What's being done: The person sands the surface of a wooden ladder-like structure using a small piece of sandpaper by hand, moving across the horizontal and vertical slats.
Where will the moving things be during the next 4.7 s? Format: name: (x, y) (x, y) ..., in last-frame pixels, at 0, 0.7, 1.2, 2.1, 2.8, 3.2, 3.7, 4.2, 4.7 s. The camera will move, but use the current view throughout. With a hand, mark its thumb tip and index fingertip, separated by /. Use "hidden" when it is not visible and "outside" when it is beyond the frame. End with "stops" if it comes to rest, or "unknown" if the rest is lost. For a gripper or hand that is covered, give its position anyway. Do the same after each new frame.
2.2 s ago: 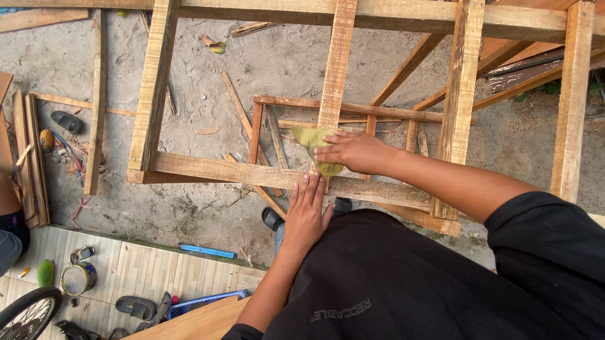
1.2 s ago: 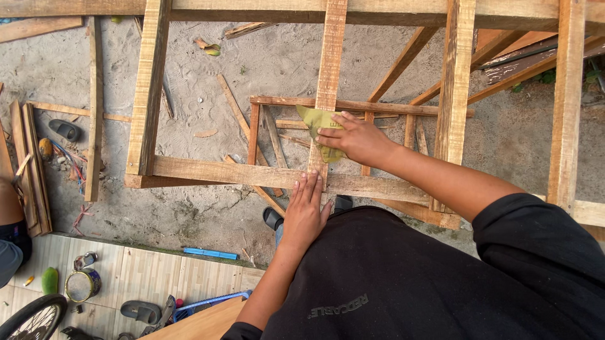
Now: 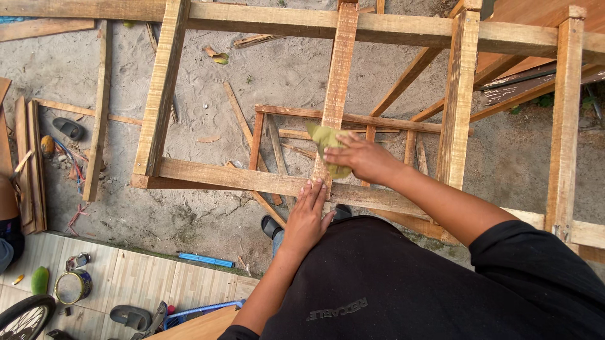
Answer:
yellow-green sandpaper piece: (331, 149) (332, 164) (334, 151) (326, 153) (325, 155) (329, 136) (325, 156) (330, 152) (329, 126)
right hand: (349, 160)/(323, 162) (360, 165)/(326, 171) (352, 159)/(326, 162) (349, 159)/(321, 163) (353, 158)/(324, 165) (353, 151)/(323, 151) (360, 160)/(325, 165) (361, 159)/(328, 164) (353, 139)/(323, 141)

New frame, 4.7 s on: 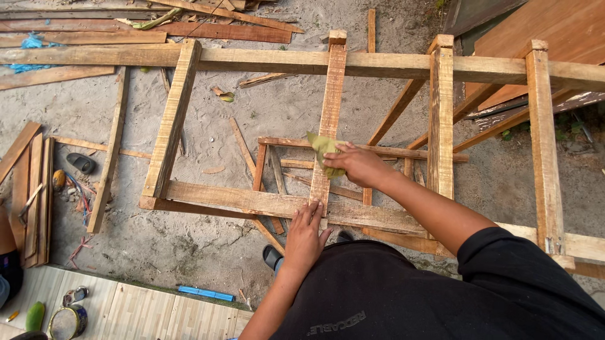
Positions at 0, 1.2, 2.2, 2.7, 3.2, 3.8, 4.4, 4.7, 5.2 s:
yellow-green sandpaper piece: (327, 153) (329, 134) (325, 132) (327, 134) (325, 155) (328, 164) (341, 175) (330, 187) (306, 192)
left hand: (331, 230)/(319, 204) (356, 208)/(328, 177) (356, 210)/(328, 178) (356, 211)/(328, 177) (358, 211)/(331, 177) (344, 225)/(334, 187) (318, 237)/(317, 199) (298, 233)/(299, 196) (271, 227)/(271, 194)
right hand: (349, 165)/(321, 167) (351, 144)/(322, 145) (341, 149)/(319, 144) (346, 150)/(321, 148) (356, 159)/(326, 162) (349, 177)/(326, 172) (360, 200)/(336, 182) (337, 204)/(324, 188) (314, 211)/(301, 192)

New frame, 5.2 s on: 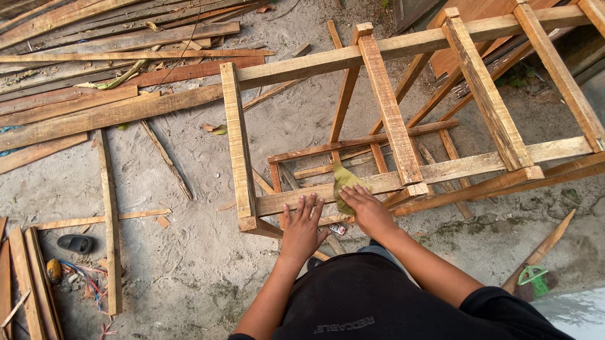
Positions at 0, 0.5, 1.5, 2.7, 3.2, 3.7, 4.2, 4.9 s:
yellow-green sandpaper piece: (349, 188) (359, 183) (360, 188) (349, 190) (346, 192) (354, 189) (335, 201) (352, 191)
left hand: (330, 232)/(320, 199) (320, 237)/(314, 201) (319, 233)/(310, 203) (318, 244)/(323, 210) (309, 248)/(317, 209) (313, 245)/(319, 207) stops
right hand: (363, 203)/(345, 189) (373, 202)/(354, 184) (379, 209)/(356, 193) (366, 215)/(344, 195) (354, 219)/(338, 195) (356, 216)/(343, 196) (354, 223)/(329, 205) (354, 215)/(339, 196)

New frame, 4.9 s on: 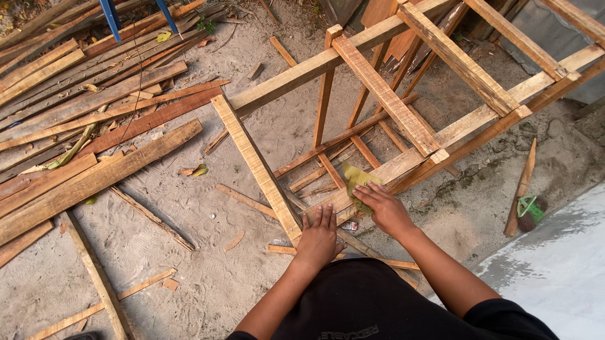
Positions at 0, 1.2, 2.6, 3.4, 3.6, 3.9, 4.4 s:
yellow-green sandpaper piece: (361, 186) (387, 169) (359, 189) (340, 194) (344, 189) (336, 194) (327, 207)
left hand: (344, 247)/(332, 211) (355, 240)/(340, 201) (345, 239)/(335, 202) (329, 250)/(318, 214) (326, 248)/(314, 218) (326, 248)/(314, 221) (310, 240)/(312, 226)
right hand: (371, 207)/(351, 194) (395, 189)/(378, 173) (380, 203)/(359, 192) (357, 209)/(335, 198) (354, 218)/(338, 197) (350, 214)/(327, 204) (346, 218)/(321, 215)

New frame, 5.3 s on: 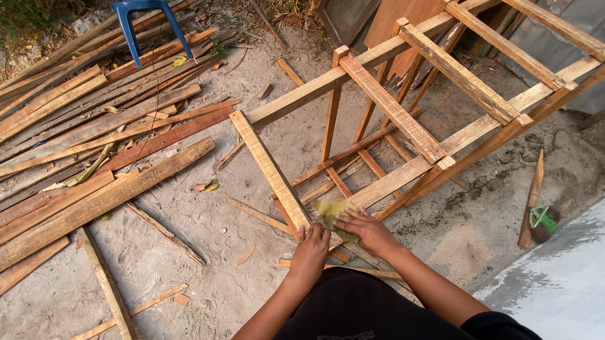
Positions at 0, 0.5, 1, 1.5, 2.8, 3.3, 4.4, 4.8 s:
yellow-green sandpaper piece: (337, 217) (333, 222) (344, 208) (343, 206) (347, 210) (358, 199) (372, 189) (367, 192)
left hand: (316, 248)/(322, 227) (317, 249)/(322, 234) (317, 245)/(322, 232) (314, 247)/(322, 233) (322, 251)/(326, 226) (328, 248)/(325, 228) (340, 248)/(329, 221) (344, 251)/(328, 221)
right hand: (359, 228)/(332, 223) (357, 233)/(331, 230) (361, 228)/(336, 217) (359, 219)/(333, 213) (369, 226)/(345, 214) (371, 217)/(353, 205) (381, 212)/(366, 196) (380, 211)/(364, 197)

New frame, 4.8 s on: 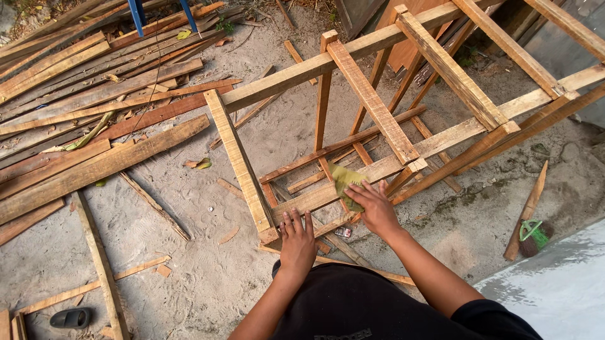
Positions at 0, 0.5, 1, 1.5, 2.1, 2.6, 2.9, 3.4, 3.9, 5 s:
yellow-green sandpaper piece: (348, 185) (346, 196) (369, 180) (385, 175) (374, 178) (329, 203) (327, 202) (331, 203) (315, 214) (324, 205)
left hand: (318, 242)/(305, 210) (317, 240)/(306, 211) (319, 244)/(307, 214) (320, 246)/(308, 216) (319, 249)/(309, 215) (314, 245)/(309, 219) (304, 246)/(300, 221) (297, 245)/(299, 227) (292, 249)/(297, 228) (286, 246)/(290, 224)
right hand: (359, 206)/(344, 191) (366, 213)/(343, 196) (379, 202)/(363, 182) (391, 197)/(378, 180) (384, 200)/(371, 183) (351, 219)/(329, 204) (348, 218)/(326, 203) (348, 224)/(328, 204) (332, 238)/(320, 213) (344, 229)/(325, 211)

